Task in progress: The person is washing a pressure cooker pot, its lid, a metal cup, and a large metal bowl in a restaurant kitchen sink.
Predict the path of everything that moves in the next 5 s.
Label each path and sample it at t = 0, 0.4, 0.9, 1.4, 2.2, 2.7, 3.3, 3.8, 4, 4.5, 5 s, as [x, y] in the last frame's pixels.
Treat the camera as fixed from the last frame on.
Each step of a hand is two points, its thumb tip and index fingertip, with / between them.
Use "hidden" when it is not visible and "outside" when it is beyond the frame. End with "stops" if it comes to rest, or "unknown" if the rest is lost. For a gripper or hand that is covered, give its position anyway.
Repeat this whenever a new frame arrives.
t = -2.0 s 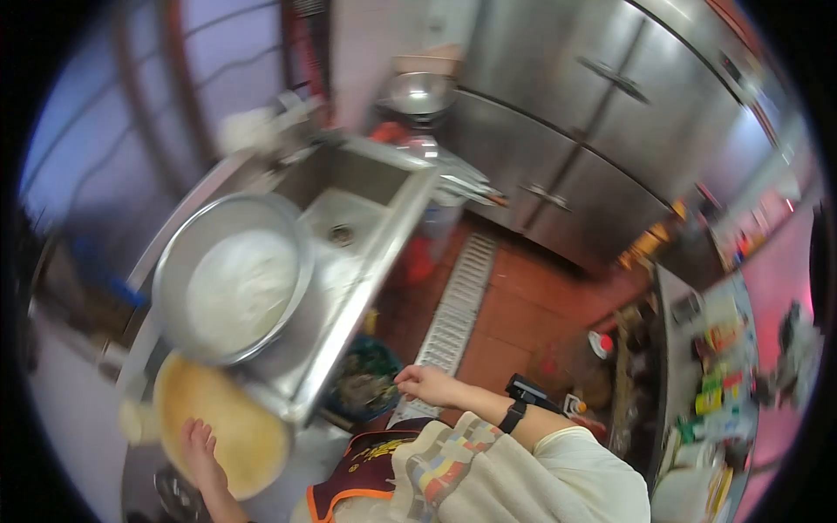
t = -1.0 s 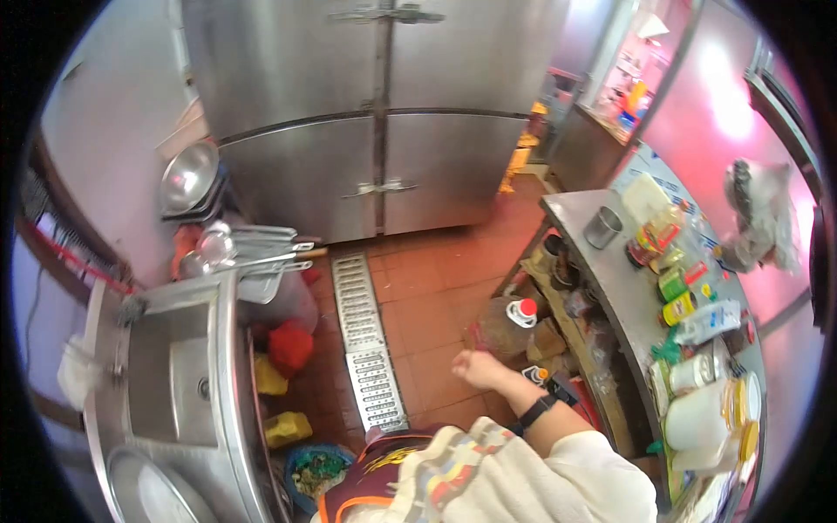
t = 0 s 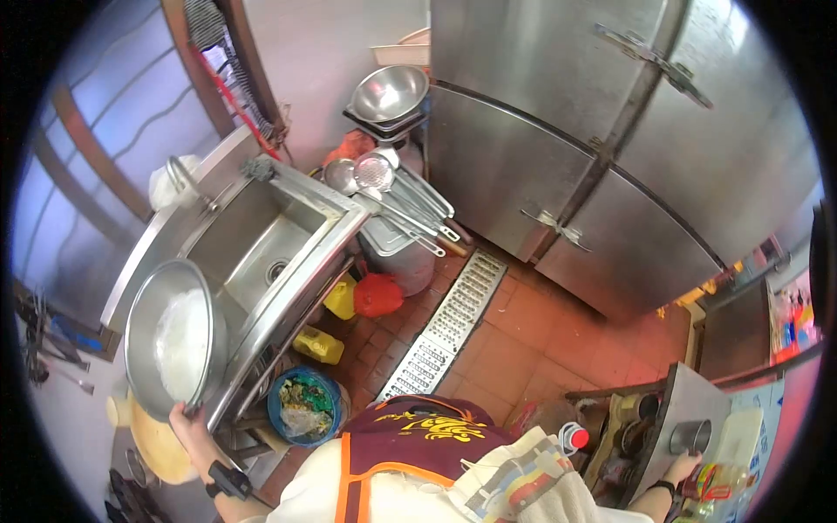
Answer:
large metal bowl: [175, 340] [176, 336] [180, 334] [193, 337] [193, 343] [188, 347] [179, 343] stops
metal cup: [691, 438] [692, 422] [468, 278] [226, 295] [217, 240] [224, 230] [217, 223] [208, 210] [193, 220] [155, 265] [176, 235]
left hand: [181, 402]/[180, 398] [180, 398]/[188, 399] [176, 394]/[188, 400] [176, 401]/[186, 401] [172, 408]/[183, 419] [172, 403]/[181, 420] [198, 235]/[199, 240] [196, 226]/[190, 230] [180, 239]/[180, 249] [146, 286]/[153, 303] [158, 250]/[161, 262]
right hand: [688, 450]/[697, 452] [684, 428]/[689, 433] [496, 313]/[490, 304] [241, 298]/[227, 294] [235, 240]/[225, 235] [244, 224]/[236, 217] [229, 212]/[227, 203] [228, 202]/[222, 195] [213, 205]/[204, 200] [178, 245]/[165, 242] [204, 199]/[199, 194]

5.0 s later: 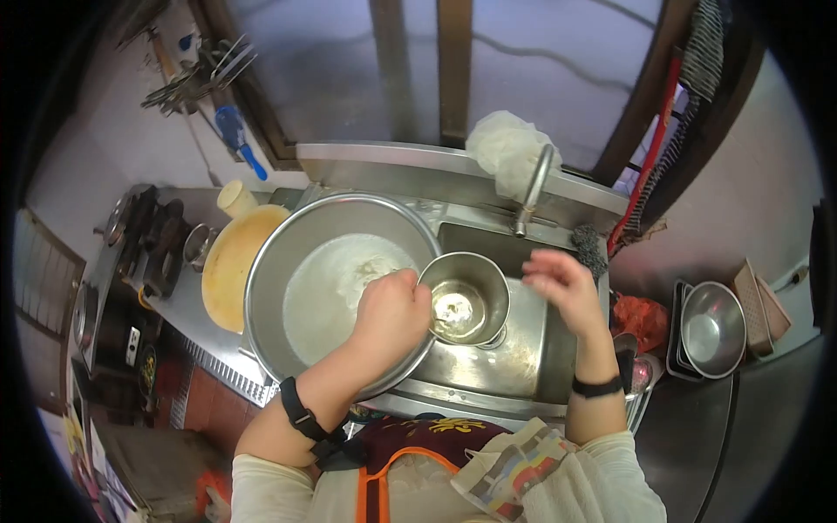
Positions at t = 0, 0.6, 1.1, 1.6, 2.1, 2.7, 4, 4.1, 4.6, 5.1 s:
metal cup: [462, 299] [505, 261] [509, 268] [516, 270] [501, 269] [507, 295] [463, 292] [448, 296] [390, 330] [289, 342]
left hand: [420, 284]/[407, 300] [473, 251]/[463, 263] [477, 258]/[469, 269] [488, 256]/[483, 255] [472, 257]/[462, 268] [489, 284]/[483, 277] [424, 283]/[412, 297] [408, 289]/[395, 305] [353, 328]/[335, 346] [263, 350]/[257, 328]
right hand: [533, 288]/[534, 262] [545, 227]/[539, 225] [524, 238]/[527, 220] [526, 244]/[524, 218] [539, 245]/[530, 221] [545, 260]/[543, 232] [516, 279]/[523, 246] [509, 281]/[514, 248] [474, 314]/[471, 280] [472, 331]/[467, 301]

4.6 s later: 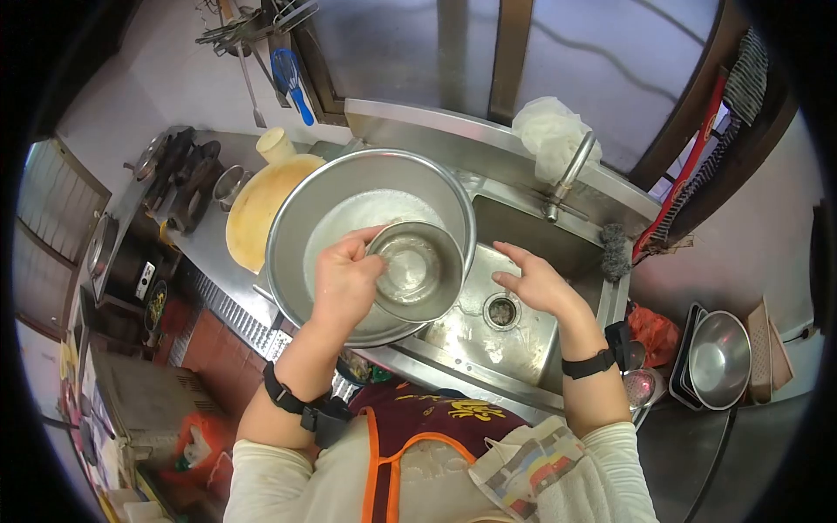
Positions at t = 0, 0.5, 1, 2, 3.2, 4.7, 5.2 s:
metal cup: [415, 271] [308, 274] [298, 272] [371, 405] [428, 372] [199, 328] [319, 234]
yellow detergent jug: hidden hidden hidden [381, 347] [430, 339] [260, 352] hidden
left hand: [378, 263]/[357, 277] [281, 277]/[279, 256] [269, 276]/[274, 256] [357, 400]/[361, 396] [422, 376]/[423, 380] [184, 335]/[190, 327] [289, 236]/[295, 231]
right hand: [498, 278]/[500, 246] [492, 298]/[492, 269] [499, 258]/[497, 225] [380, 393]/[383, 390] [431, 340]/[443, 330] [296, 372]/[295, 354] [419, 218]/[423, 196]

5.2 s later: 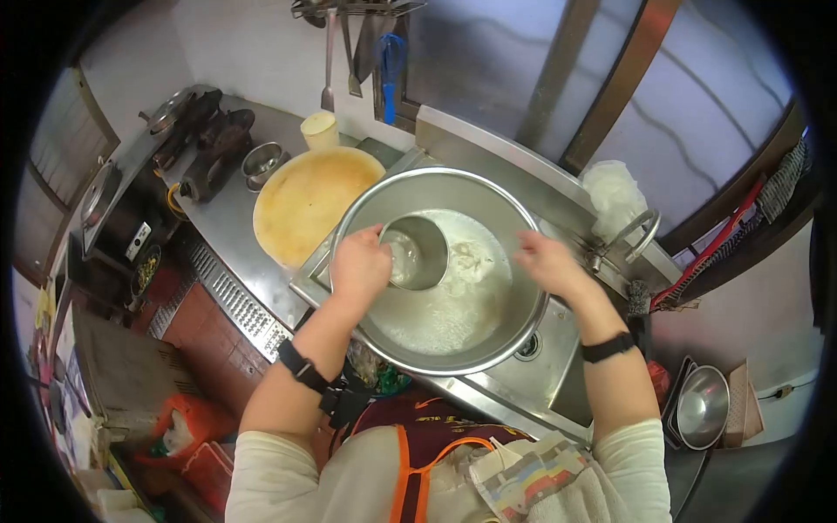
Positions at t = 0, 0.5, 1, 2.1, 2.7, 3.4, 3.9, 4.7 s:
metal cup: [412, 252] [407, 239] [425, 241] [434, 274] [442, 294] [445, 239] [437, 244] [437, 247]
white dishcloth: [471, 261] [473, 254] [442, 261] hidden [432, 309] hidden hidden [448, 245]
left hand: [379, 248]/[381, 243] [412, 241]/[410, 237] [432, 222]/[414, 215] [421, 239]/[423, 248] [439, 260]/[435, 272] [425, 215]/[447, 228] [420, 211]/[437, 229] [418, 216]/[439, 232]
right hand: [517, 259]/[519, 237] [472, 292]/[468, 267] [443, 241]/[433, 241] [414, 271]/[406, 266] [432, 290]/[427, 292] [449, 264]/[438, 246] [436, 225]/[418, 223] [445, 228]/[426, 223]

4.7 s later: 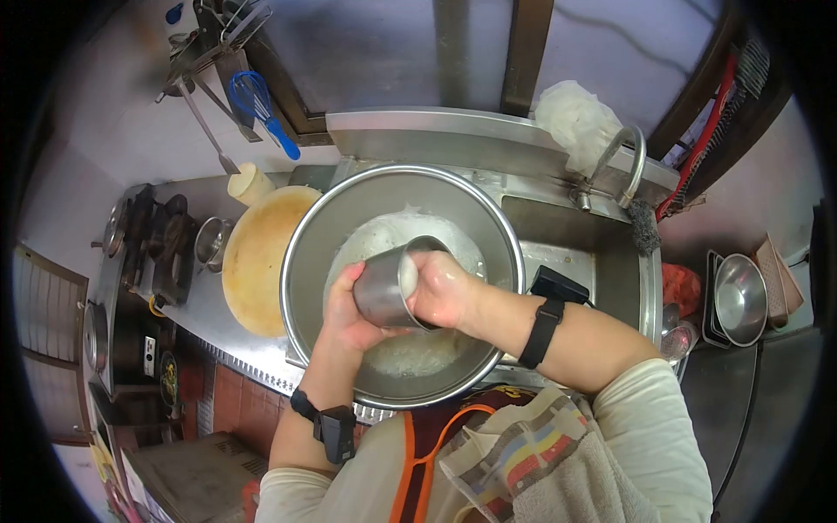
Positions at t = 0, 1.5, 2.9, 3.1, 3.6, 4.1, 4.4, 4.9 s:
metal cup: [396, 284] [421, 304] [405, 302] [402, 296] [397, 289] [384, 277] [393, 267] [404, 276]
white dishcloth: [408, 275] hidden hidden hidden [433, 280] [411, 252] [432, 221] [447, 225]
left hand: [360, 262]/[393, 262] [382, 272]/[411, 278] [360, 276]/[398, 272] [363, 274]/[399, 269] [358, 268]/[392, 263] [360, 270]/[361, 252] [375, 283]/[355, 250] [372, 277]/[392, 263]
right hand: [392, 267]/[370, 268] [419, 337]/[400, 320] [413, 336]/[397, 338] [431, 318]/[419, 314] [436, 263]/[408, 261] [401, 285]/[406, 249] [419, 230]/[424, 218] [438, 232]/[435, 229]

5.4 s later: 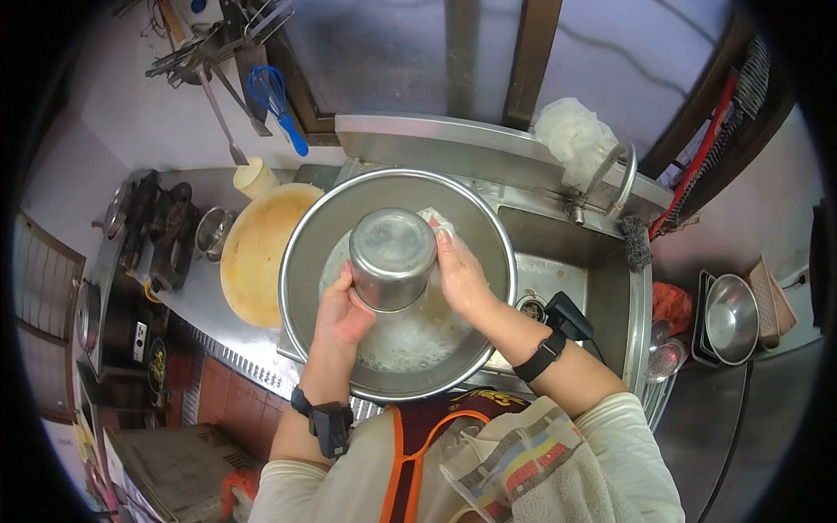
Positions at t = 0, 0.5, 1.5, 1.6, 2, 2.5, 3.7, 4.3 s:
metal cup: [392, 259] [386, 267] [373, 266] [376, 269] [382, 269] [381, 279] [402, 277] [403, 273]
white dishcloth: [435, 222] [419, 209] [435, 246] [409, 244] [415, 220] [405, 270] [449, 231] [441, 275]
left hand: [343, 263]/[359, 254] [348, 262]/[365, 252] [326, 273]/[339, 265] [331, 270]/[344, 261] [337, 264]/[351, 258] [351, 268]/[362, 268] [353, 263]/[360, 249] [402, 289]/[372, 249]
right hand: [435, 241]/[430, 223] [402, 242]/[402, 208] [431, 249]/[430, 236] [412, 260]/[407, 237] [405, 228]/[408, 222] [395, 288]/[401, 247] [462, 204]/[440, 230] [450, 212]/[429, 234]

